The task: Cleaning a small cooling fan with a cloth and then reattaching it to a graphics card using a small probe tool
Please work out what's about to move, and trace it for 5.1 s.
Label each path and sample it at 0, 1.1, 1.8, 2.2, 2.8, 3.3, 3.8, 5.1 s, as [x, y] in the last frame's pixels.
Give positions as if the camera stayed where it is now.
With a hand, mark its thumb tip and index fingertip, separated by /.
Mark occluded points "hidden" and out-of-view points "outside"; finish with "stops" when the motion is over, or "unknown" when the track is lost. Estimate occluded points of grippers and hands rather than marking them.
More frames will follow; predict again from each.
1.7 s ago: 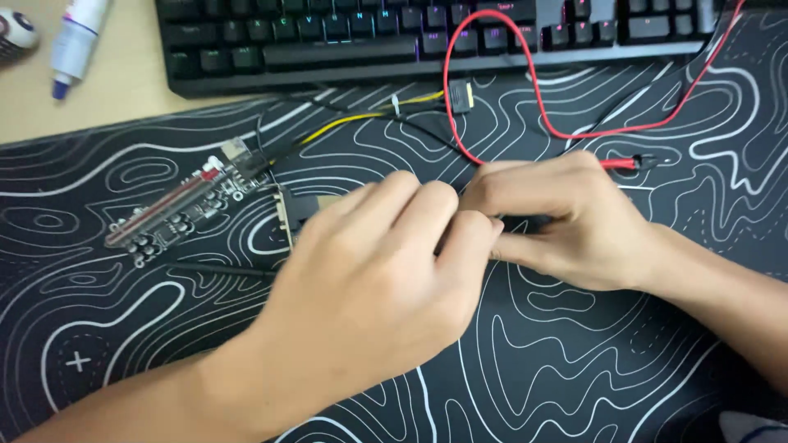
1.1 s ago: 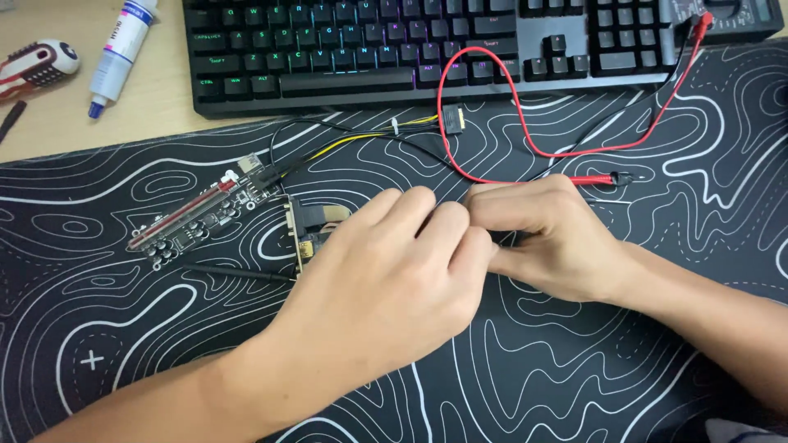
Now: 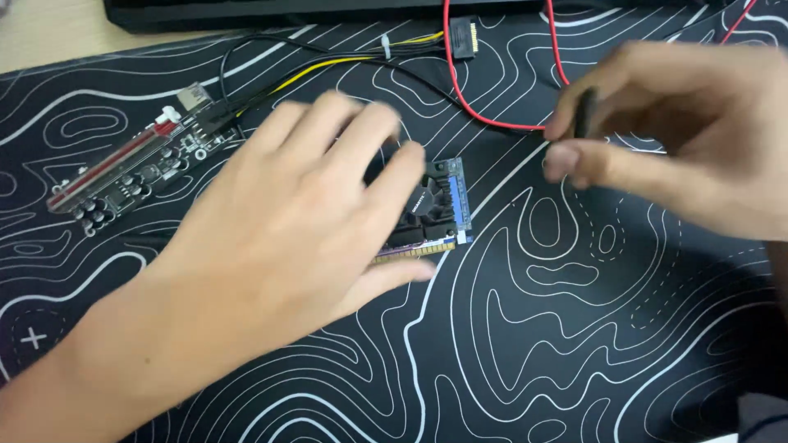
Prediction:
small black precision screwdriver: [585, 121] hidden [602, 201] [623, 243] [593, 235] [580, 222] [562, 215] [542, 191]
left hand: [433, 270]/[400, 157] [465, 231]/[477, 243] [446, 210]/[446, 213] [454, 243]/[439, 240] [470, 233]/[459, 239] [465, 230]/[462, 226] [461, 234]/[462, 227] [462, 214]/[466, 212]
right hand: [546, 168]/[543, 140] [530, 261]/[520, 238] [626, 241]/[605, 202] [660, 247]/[638, 231] [607, 251]/[579, 215] [548, 239]/[529, 208] [539, 229]/[514, 204] [513, 206]/[496, 185]

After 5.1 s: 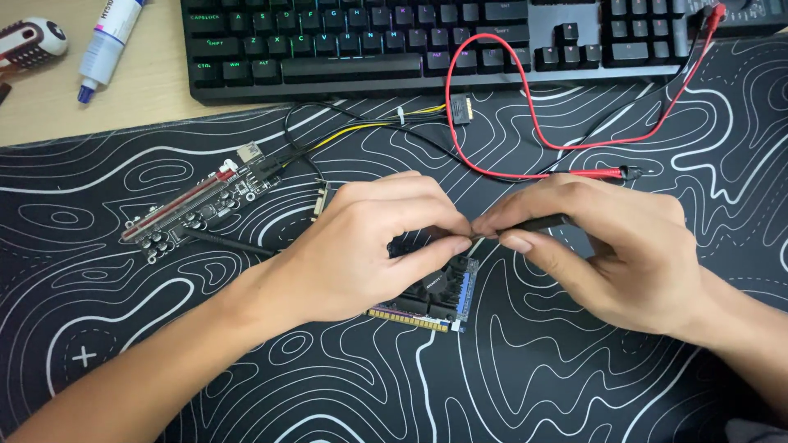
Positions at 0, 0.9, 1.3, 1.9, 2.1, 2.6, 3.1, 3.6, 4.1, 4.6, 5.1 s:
small blue graphics card with black fan: [400, 261] [400, 261] [388, 255] [384, 256] [384, 256] [380, 254] [344, 222] stops
small black precision screwdriver: [527, 225] [517, 214] [513, 238] [504, 269] [498, 271] [483, 272] [473, 279] hidden hidden hidden hidden
left hand: [467, 243]/[470, 242] [429, 243]/[419, 258] [434, 351]/[431, 304] [436, 358]/[431, 300] [437, 355]/[432, 298] [436, 348]/[431, 299] [442, 318]/[414, 311] [472, 264]/[453, 311] [473, 252]/[442, 307] [469, 258]/[450, 308] [487, 255]/[455, 305]
right hand: [506, 237]/[493, 221] [498, 226]/[492, 208] [491, 249]/[483, 239] [483, 279]/[472, 259] [475, 282]/[464, 260] [465, 279]/[458, 261] [453, 290]/[461, 271] [475, 258]/[496, 268] [480, 279]/[486, 274] [489, 283]/[492, 283] [487, 278]/[510, 288]

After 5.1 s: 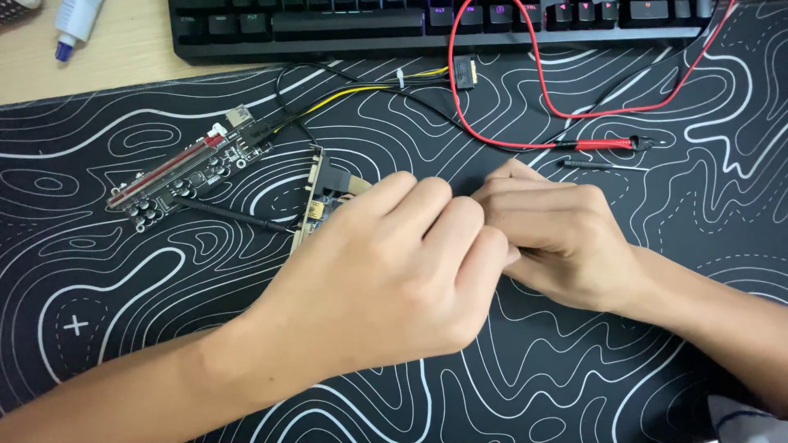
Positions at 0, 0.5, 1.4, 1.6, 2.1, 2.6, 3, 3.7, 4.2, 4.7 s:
small blue graphics card with black fan: [327, 191] [327, 191] [327, 191] [327, 191] [327, 191] [327, 191] [327, 191] [368, 234] [398, 257] [381, 243]
small black precision screwdriver: hidden hidden hidden hidden hidden hidden [490, 238] [512, 200] [507, 208] [505, 233]
left hand: [478, 223]/[444, 275] [469, 206]/[446, 255] [466, 206]/[443, 252] [522, 242]/[438, 255] [462, 215]/[442, 249] [462, 213]/[439, 254] [471, 281]/[420, 237] [442, 340]/[428, 272] [413, 307]/[414, 221] [418, 295]/[398, 218]
right hand: [478, 248]/[502, 260] [475, 229]/[515, 262] [467, 237]/[513, 264] [471, 241]/[501, 258] [467, 238]/[510, 265] [466, 239]/[512, 268] [457, 254]/[469, 244] [472, 222]/[480, 208] [475, 219]/[477, 206] [486, 254]/[482, 224]

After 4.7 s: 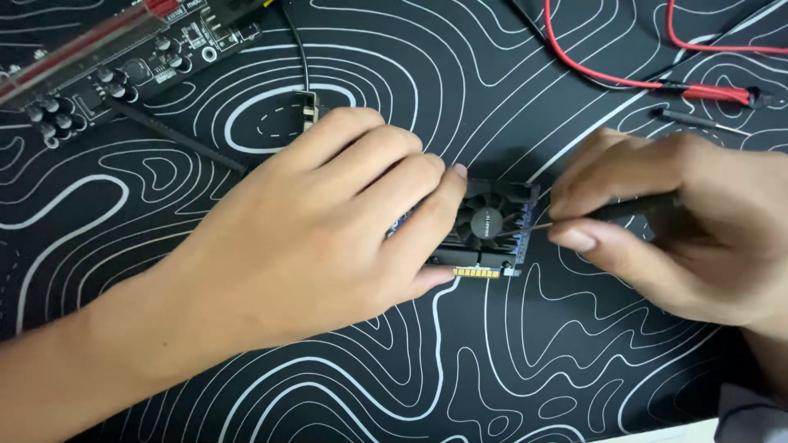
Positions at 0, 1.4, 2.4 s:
small blue graphics card with black fan: [449, 221] [449, 240] [454, 246]
small black precision screwdriver: [603, 213] [535, 253] hidden
left hand: [452, 270]/[446, 173] [463, 269]/[450, 177] [461, 284]/[457, 173]
right hand: [566, 236]/[569, 196] [515, 257]/[496, 240] [504, 244]/[514, 226]

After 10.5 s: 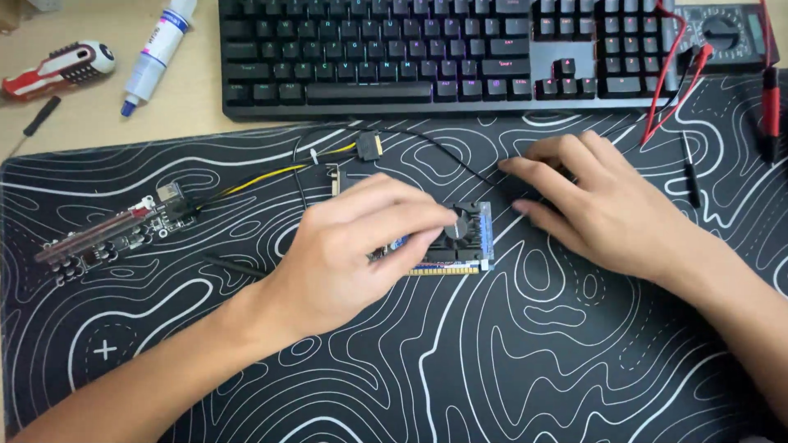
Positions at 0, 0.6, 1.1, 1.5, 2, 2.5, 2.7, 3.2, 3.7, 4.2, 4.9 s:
left hand: [436, 229]/[450, 219] [460, 262]/[476, 183] [472, 264]/[472, 196] [426, 328]/[420, 180] [440, 277]/[431, 203] [438, 271]/[427, 202] [440, 270]/[425, 204] [448, 268]/[426, 206] [450, 268]/[426, 208] [454, 272]/[426, 206] [453, 262]/[423, 206]
right hand: [518, 211]/[504, 163] [491, 275]/[471, 250] [487, 265]/[485, 248] [508, 234]/[512, 219] [506, 235]/[510, 222] [505, 233]/[508, 222] [501, 234]/[505, 222] [488, 261]/[484, 244] [469, 257]/[470, 250] [480, 257]/[480, 239] [471, 242]/[480, 249]

